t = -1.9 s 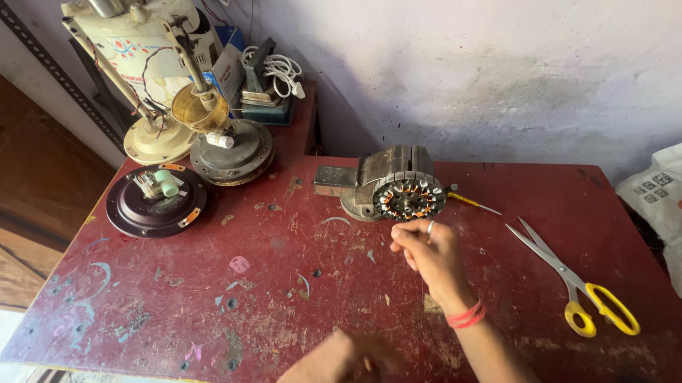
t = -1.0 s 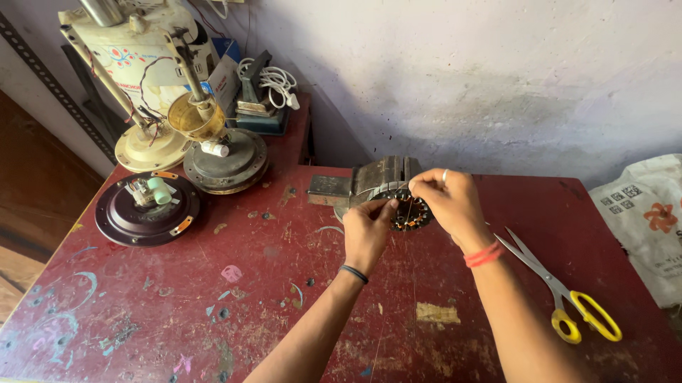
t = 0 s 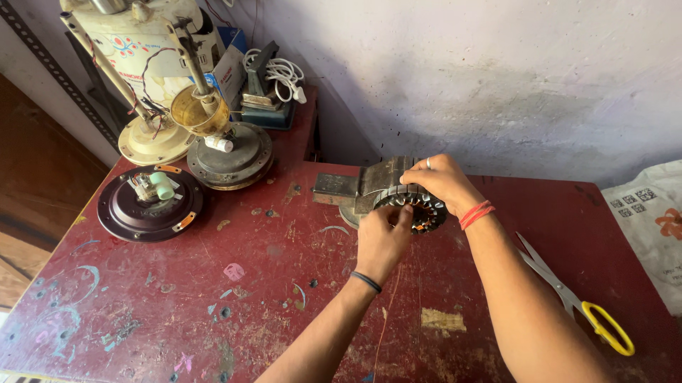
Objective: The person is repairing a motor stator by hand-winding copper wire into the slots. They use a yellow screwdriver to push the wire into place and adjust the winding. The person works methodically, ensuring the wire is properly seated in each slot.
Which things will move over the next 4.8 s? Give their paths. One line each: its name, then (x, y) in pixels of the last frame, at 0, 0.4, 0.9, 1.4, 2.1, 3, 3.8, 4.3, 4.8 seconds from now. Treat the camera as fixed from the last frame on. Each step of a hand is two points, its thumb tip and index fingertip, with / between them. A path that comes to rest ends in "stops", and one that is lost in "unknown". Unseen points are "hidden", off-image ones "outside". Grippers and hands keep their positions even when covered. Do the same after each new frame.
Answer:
yellow screwdriver: (465, 213) (465, 213) (465, 213) (465, 213) (465, 213) (465, 213) (458, 224) (533, 243) (461, 196)
thin copper wire: (397, 274) (403, 297) (416, 249) (419, 258) hidden (401, 268) (384, 276) stops
left hand: (408, 203)/(403, 216) (419, 237)/(424, 252) (423, 260)/(426, 279) (402, 283)/(416, 275) outside (400, 221)/(412, 224) (367, 312)/(374, 318) stops
right hand: (406, 180)/(406, 182) (410, 183)/(415, 190) (427, 176)/(427, 176) (433, 237)/(431, 236) (431, 269)/(417, 264) (404, 379)/(399, 376) (471, 243)/(470, 234) (458, 238)/(459, 226) (422, 210)/(423, 203)

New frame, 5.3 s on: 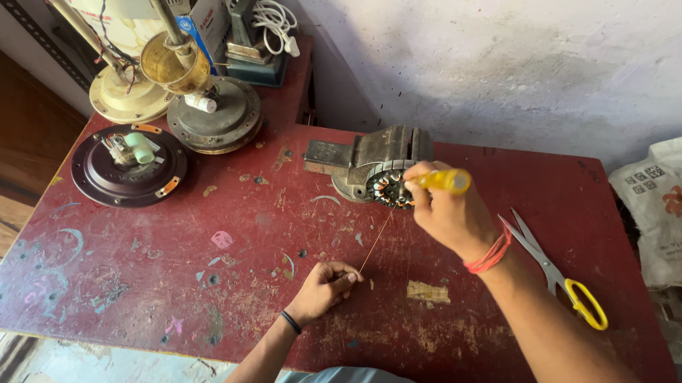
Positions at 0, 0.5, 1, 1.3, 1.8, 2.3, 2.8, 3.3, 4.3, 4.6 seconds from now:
yellow screwdriver: (439, 181) (495, 206) (469, 245) (520, 274) stops
thin copper wire: (375, 243) (377, 282) (383, 302) (385, 301) (387, 298) (407, 301) (406, 305) (417, 267) (386, 258) (388, 257)
left hand: (354, 276)/(361, 283) (363, 325)/(369, 333) (364, 355)/(370, 365) outside (374, 221)/(388, 188) (408, 197)/(406, 181) (406, 190)/(402, 179) (401, 181)/(397, 176) (398, 170)/(395, 184) (409, 184)/(399, 191)
right hand: (412, 182)/(410, 177) (459, 232)/(458, 229) (443, 249)/(452, 248) (411, 213)/(403, 212) (386, 260)/(383, 260) (400, 269)/(394, 274) (397, 277)/(393, 281) (428, 229)/(421, 228) (409, 146)/(405, 146) (409, 146)/(407, 148)

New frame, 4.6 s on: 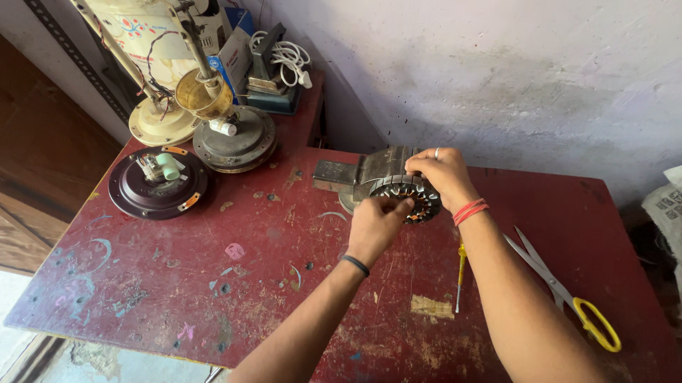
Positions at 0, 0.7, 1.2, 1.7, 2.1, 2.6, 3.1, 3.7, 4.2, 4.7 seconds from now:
thin copper wire: (390, 271) (404, 239) (401, 244) (394, 248) (390, 255) (384, 265) hidden hidden hidden (389, 322)
left hand: (410, 200)/(401, 207) (403, 248)/(404, 253) (393, 261)/(398, 264) (383, 268)/(387, 269) (378, 280)/(384, 282) (365, 312)/(371, 320) (359, 343)/(349, 350) (338, 309)/(357, 290) (385, 225)/(399, 191) (388, 222)/(401, 192)
right hand: (411, 165)/(409, 166) (413, 170)/(412, 171) (412, 172)/(409, 173) (413, 173)/(409, 174) (413, 187)/(413, 157) (404, 195)/(413, 164) (454, 194)/(458, 189) (397, 245)/(395, 244) (402, 294)/(399, 294) (388, 293)/(385, 298)

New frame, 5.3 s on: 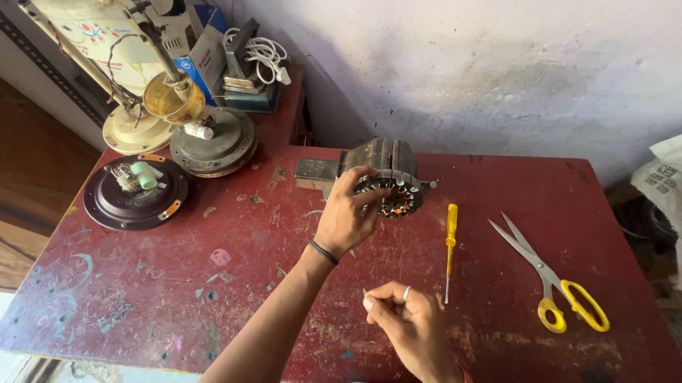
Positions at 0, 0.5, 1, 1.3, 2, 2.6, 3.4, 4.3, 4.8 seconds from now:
thin copper wire: (367, 294) (366, 303) (389, 254) (374, 267) (370, 275) (380, 246) (368, 267) hidden hidden
left hand: (381, 200)/(390, 191) (387, 204)/(385, 189) (382, 194)/(379, 188) (379, 189)/(374, 187) (385, 203)/(365, 202) (368, 275)/(378, 279) (345, 322)/(355, 324) (321, 345)/(331, 348) (324, 354)/(333, 355)
right hand: (368, 300)/(365, 303) (370, 291)/(368, 296) (401, 209)/(397, 208) (393, 158)/(393, 158) (393, 156)/(391, 158) (397, 160)/(396, 158) (396, 166)/(392, 169) (396, 168)/(388, 171) (384, 189)/(384, 157)

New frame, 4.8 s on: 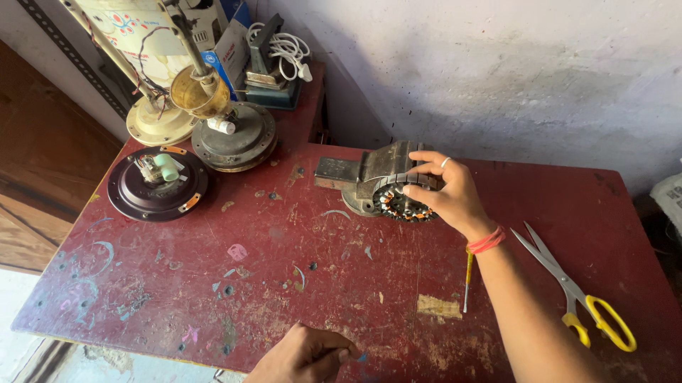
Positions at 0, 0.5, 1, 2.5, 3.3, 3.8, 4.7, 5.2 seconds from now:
yellow screwdriver: (470, 261) (470, 261) (470, 261) (473, 252) (496, 195) (466, 203) (449, 259) (468, 257)
left hand: (342, 356)/(349, 357) (339, 362)/(350, 359) (328, 374)/(349, 373) (406, 192)/(409, 173) stops
right hand: (407, 191)/(408, 159) (407, 194)/(414, 167) (433, 190)/(440, 175) (457, 286)/(474, 286) (429, 190)/(432, 184) (414, 191)/(427, 191) (416, 212)/(424, 214) (422, 211)/(430, 216)

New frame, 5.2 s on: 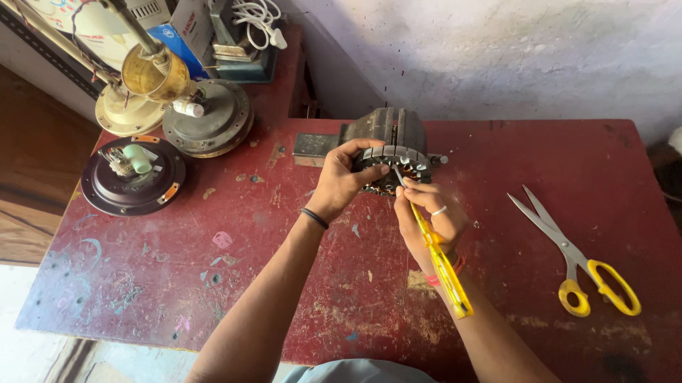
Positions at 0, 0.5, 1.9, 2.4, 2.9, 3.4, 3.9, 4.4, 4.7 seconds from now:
yellow screwdriver: (433, 243) (426, 234) (412, 242) (392, 246) (408, 247) (476, 268) (450, 279) stops
thin copper wire: hidden hidden hidden hidden hidden hidden (350, 257) (370, 230) (359, 245)
left hand: (386, 169)/(386, 147) (387, 170)/(388, 148) (382, 172)/(387, 150) (382, 173)/(389, 151) (385, 173)/(389, 152) (349, 211)/(360, 207) (328, 293)/(344, 298) (353, 382)/(363, 371) (336, 224)/(357, 190)
right hand: (399, 187)/(408, 192) (396, 181)/(405, 182) (386, 188)/(394, 192) (379, 193)/(384, 196) (388, 195)/(393, 195) (467, 276)/(469, 276) (445, 276)/(457, 284) (376, 216)/(373, 217) (365, 236)/(362, 239)

